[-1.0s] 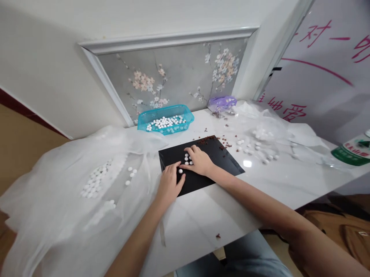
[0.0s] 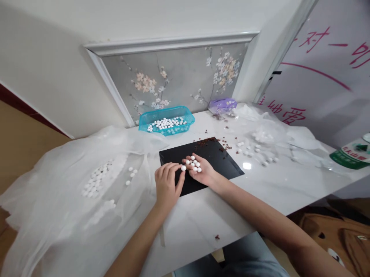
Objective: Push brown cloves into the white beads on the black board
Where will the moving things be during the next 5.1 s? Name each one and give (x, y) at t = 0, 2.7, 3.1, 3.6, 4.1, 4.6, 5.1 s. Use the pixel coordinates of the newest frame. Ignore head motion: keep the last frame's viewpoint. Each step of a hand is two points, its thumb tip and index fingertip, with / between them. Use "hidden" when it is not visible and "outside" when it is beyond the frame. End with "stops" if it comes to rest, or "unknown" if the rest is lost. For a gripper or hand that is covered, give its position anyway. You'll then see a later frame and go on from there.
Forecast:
left hand: (181, 173)/(181, 167) (168, 165)/(169, 168) (171, 169)/(173, 172) (179, 172)/(180, 165) (188, 182)/(188, 171) (185, 179)/(188, 172) (197, 181)/(199, 169)

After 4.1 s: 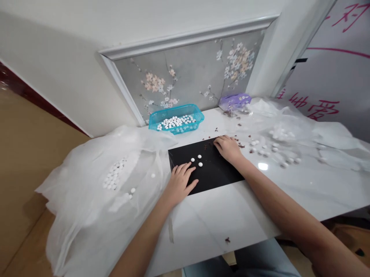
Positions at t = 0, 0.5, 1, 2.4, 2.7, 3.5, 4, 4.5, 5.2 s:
white bead: (193, 160) (193, 160) (193, 160) (193, 160) (193, 160) (193, 160) (193, 160) (193, 159) (196, 170)
left hand: (197, 180)/(197, 169) (194, 177)/(196, 170) (205, 179)/(208, 168) (205, 180)/(206, 167) (205, 181)/(205, 167) (205, 181)/(204, 167) (200, 176)/(201, 171) (195, 171)/(197, 162) (195, 172)/(196, 168)
right hand: (216, 143)/(214, 145) (203, 147)/(202, 149) (205, 153)/(205, 154) (203, 162)/(200, 163) (206, 165)/(199, 165) (206, 162)/(200, 164) (208, 156)/(207, 156) (220, 146)/(218, 147) (207, 157)/(205, 157)

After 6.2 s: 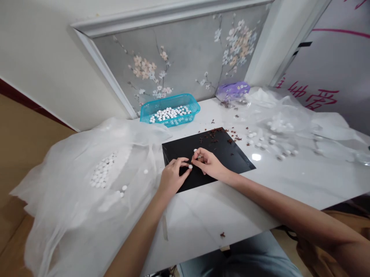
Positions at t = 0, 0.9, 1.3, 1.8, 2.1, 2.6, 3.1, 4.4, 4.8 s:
white bead: (190, 166) (190, 167) (190, 166) (190, 166) (190, 166) (190, 166) (173, 161) (167, 171) (188, 174)
left hand: (188, 169)/(189, 162) (189, 169)/(190, 168) (189, 168)/(188, 164) (189, 168)/(187, 164) (189, 168)/(187, 165) (189, 168)/(188, 162) (171, 162)/(172, 158) (157, 169)/(157, 170) (189, 177)/(186, 169)
right hand: (192, 162)/(197, 159) (191, 164)/(197, 160) (191, 163)/(197, 161) (190, 164)/(197, 162) (190, 164)/(198, 161) (205, 141)/(208, 141) (214, 139)/(211, 136) (216, 138)/(213, 133) (194, 166)/(196, 163)

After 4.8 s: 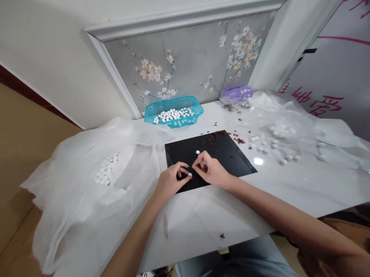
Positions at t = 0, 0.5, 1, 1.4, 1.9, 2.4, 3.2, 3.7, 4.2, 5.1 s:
white bead: (190, 175) (189, 174) (190, 175) (189, 173) (188, 171) (187, 163) stops
white bead: (200, 156) (200, 156) (200, 156) (200, 156) (200, 156) (193, 155) (190, 164) stops
left hand: (190, 177)/(188, 170) (190, 177)/(187, 171) (190, 177)/(187, 170) (191, 177)/(187, 170) (187, 172)/(186, 167) (183, 168)/(185, 163) (185, 169)/(188, 161) (192, 171)/(190, 164) (191, 169)/(189, 164) (189, 167)/(189, 162)
right hand: (196, 167)/(198, 163) (195, 174)/(196, 176) (199, 178)/(195, 178) (199, 182)/(194, 182) (195, 156)/(193, 152) (194, 159)/(190, 153) (222, 135)/(222, 130) (224, 136)/(220, 135) (198, 157)/(196, 150) (194, 162)/(194, 157)

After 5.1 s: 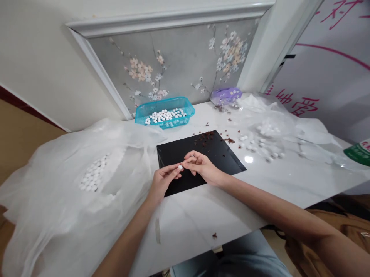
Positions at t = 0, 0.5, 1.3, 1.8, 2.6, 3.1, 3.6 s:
white bead: (180, 167) (180, 168) (170, 162) hidden hidden hidden hidden
white bead: (192, 157) (192, 157) (192, 157) (181, 165) hidden hidden hidden
left hand: (181, 169)/(182, 164) (180, 170)/(181, 166) (172, 167)/(172, 163) (173, 169)/(173, 164) (157, 165)/(158, 165) stops
right hand: (185, 164)/(186, 159) (184, 167)/(183, 160) (196, 151)/(199, 151) (178, 177)/(182, 160) (165, 163)/(168, 159) (175, 144)/(180, 144) (170, 130)/(176, 129)

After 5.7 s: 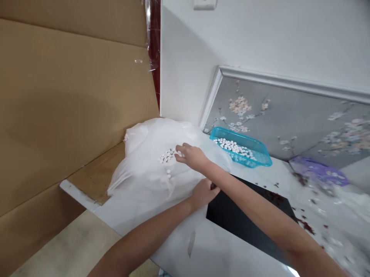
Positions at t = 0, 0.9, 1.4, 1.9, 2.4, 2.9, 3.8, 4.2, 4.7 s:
handful of white beads: (179, 154) (235, 182) (253, 186) stops
white bead: hidden hidden hidden (224, 176) (244, 184) (249, 210) (247, 205) stops
right hand: (176, 154)/(177, 152) (229, 185)/(231, 177) (266, 180)/(256, 172) (275, 194)/(268, 192) (272, 195)/(268, 194) (274, 194)/(269, 192) (255, 201)/(251, 201) (252, 203)/(249, 204) (252, 205)/(250, 206)

